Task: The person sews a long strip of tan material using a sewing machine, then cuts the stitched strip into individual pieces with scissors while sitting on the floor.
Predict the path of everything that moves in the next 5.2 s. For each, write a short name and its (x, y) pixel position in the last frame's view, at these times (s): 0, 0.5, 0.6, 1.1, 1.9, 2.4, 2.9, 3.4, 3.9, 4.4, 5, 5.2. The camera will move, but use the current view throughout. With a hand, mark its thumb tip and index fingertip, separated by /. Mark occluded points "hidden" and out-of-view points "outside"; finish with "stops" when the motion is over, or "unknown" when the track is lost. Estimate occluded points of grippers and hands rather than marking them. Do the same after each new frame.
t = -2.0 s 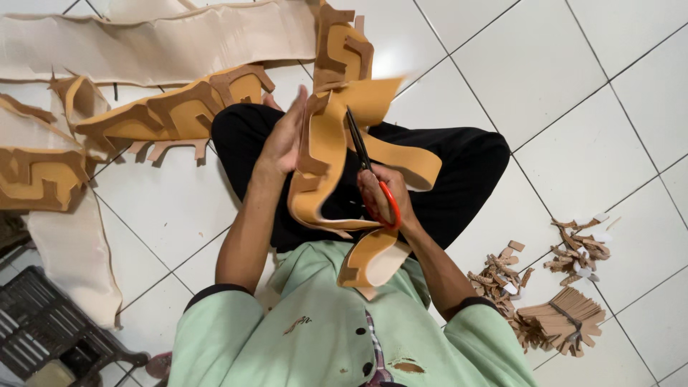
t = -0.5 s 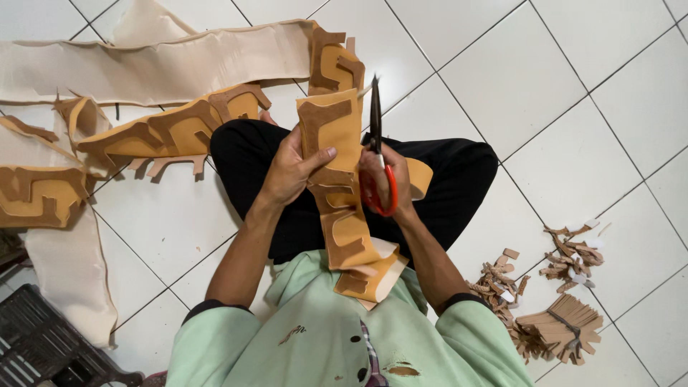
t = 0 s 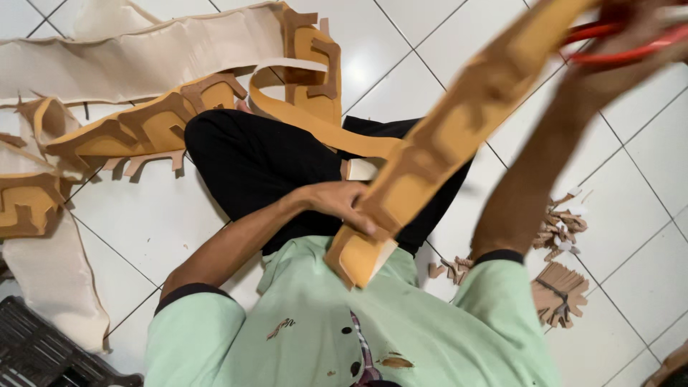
red-handled scissors: (607, 39) (655, 203) (594, 194) (481, 131) (459, 169) (437, 172) (413, 214) (402, 209) (389, 243) (368, 218) stops
long tan strip with brown stitched shapes: (457, 124) (564, 152) (571, 160) (533, 148) (495, 154) (452, 140) (444, 147) (426, 148) (423, 147) (423, 155) (419, 159) (416, 158)
left hand: (368, 229)/(376, 216) (339, 159)/(337, 156) (348, 153)/(345, 148) (325, 156)/(325, 148) (429, 142)/(426, 117) (378, 164)/(368, 145) (366, 170)/(363, 153) (345, 167)/(338, 155) (343, 162)/(333, 156) (346, 176)/(337, 170) (344, 188)/(338, 178) (340, 191)/(335, 182)
right hand: (649, 3)/(644, 5) (668, 185)/(677, 186) (612, 175)/(622, 173) (461, 123)/(474, 120) (443, 163)/(456, 162) (422, 169)/(442, 162) (398, 211)/(407, 204) (386, 208)/(392, 202) (384, 240)/(379, 244) (364, 217)/(353, 217) (359, 217)/(355, 229) (362, 213)/(359, 227)

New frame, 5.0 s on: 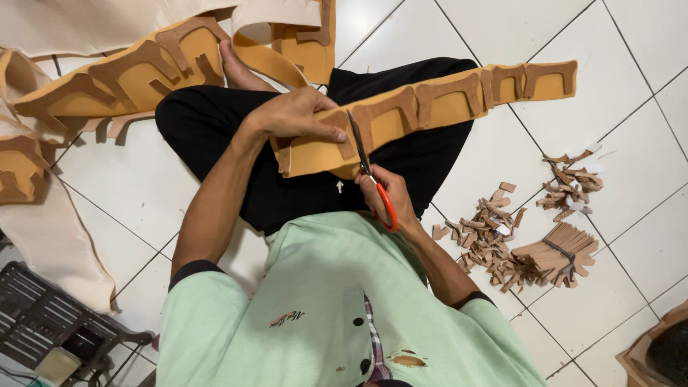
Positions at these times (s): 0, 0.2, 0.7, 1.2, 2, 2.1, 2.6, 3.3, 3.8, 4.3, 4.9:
red-handled scissors: (369, 175) (372, 170) (457, 177) (464, 196) (464, 200) (462, 203) (449, 216) (432, 230) (420, 241) (415, 231) (337, 233)
long tan strip with brown stitched shapes: (430, 105) (427, 105) (446, 167) (446, 167) (446, 167) (446, 167) (446, 167) (446, 167) (446, 167) (416, 182) (363, 127)
small tan piece with brown trim: hidden (314, 147) (177, 184) hidden hidden hidden (193, 218) (146, 229) (9, 94) (238, 103) (212, 102)
left hand: (345, 140)/(339, 130) (341, 144)/(335, 135) (162, 189)/(162, 194) (216, 213)/(188, 207) (226, 211)/(190, 205) (222, 210)/(190, 203) (187, 218)/(179, 212) (167, 222)/(148, 216) (18, 123)/(11, 110) (237, 127)/(240, 100) (233, 127)/(244, 117)
right hand: (363, 173)/(358, 186) (365, 168)/(363, 184) (448, 170)/(474, 160) (435, 169)/(466, 160) (440, 172)/(468, 166) (439, 173)/(466, 167) (432, 183)/(458, 177) (393, 215)/(412, 209) (418, 224)/(440, 215) (411, 213)/(433, 207) (326, 223)/(344, 221)

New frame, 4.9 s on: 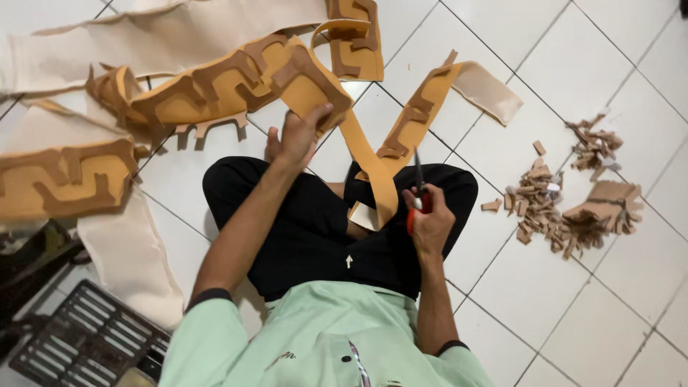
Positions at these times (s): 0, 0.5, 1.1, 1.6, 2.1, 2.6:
red-handled scissors: (418, 196) (391, 161) (426, 157) (423, 258) (355, 212) (360, 219)
long tan strip with brown stitched shapes: (426, 105) (426, 105) (432, 100) (419, 195) (414, 192) (414, 192)
narrow plain tan offcut strip: (357, 140) (357, 140) (340, 123) (344, 193) stops
small tan piece with brown trim: (311, 86) (305, 71) (299, 23) (296, 114) (294, 147) (301, 157)
left hand: (329, 103)/(333, 99) (326, 88)/(322, 87) (310, 52)/(308, 45) (322, 133)/(317, 120) (323, 163)/(319, 149) (330, 172)/(326, 159)
right hand: (407, 189)/(422, 184) (383, 158)/(394, 148) (410, 150)/(420, 142) (404, 261)/(412, 251) (353, 213)/(338, 213) (355, 221)/(343, 222)

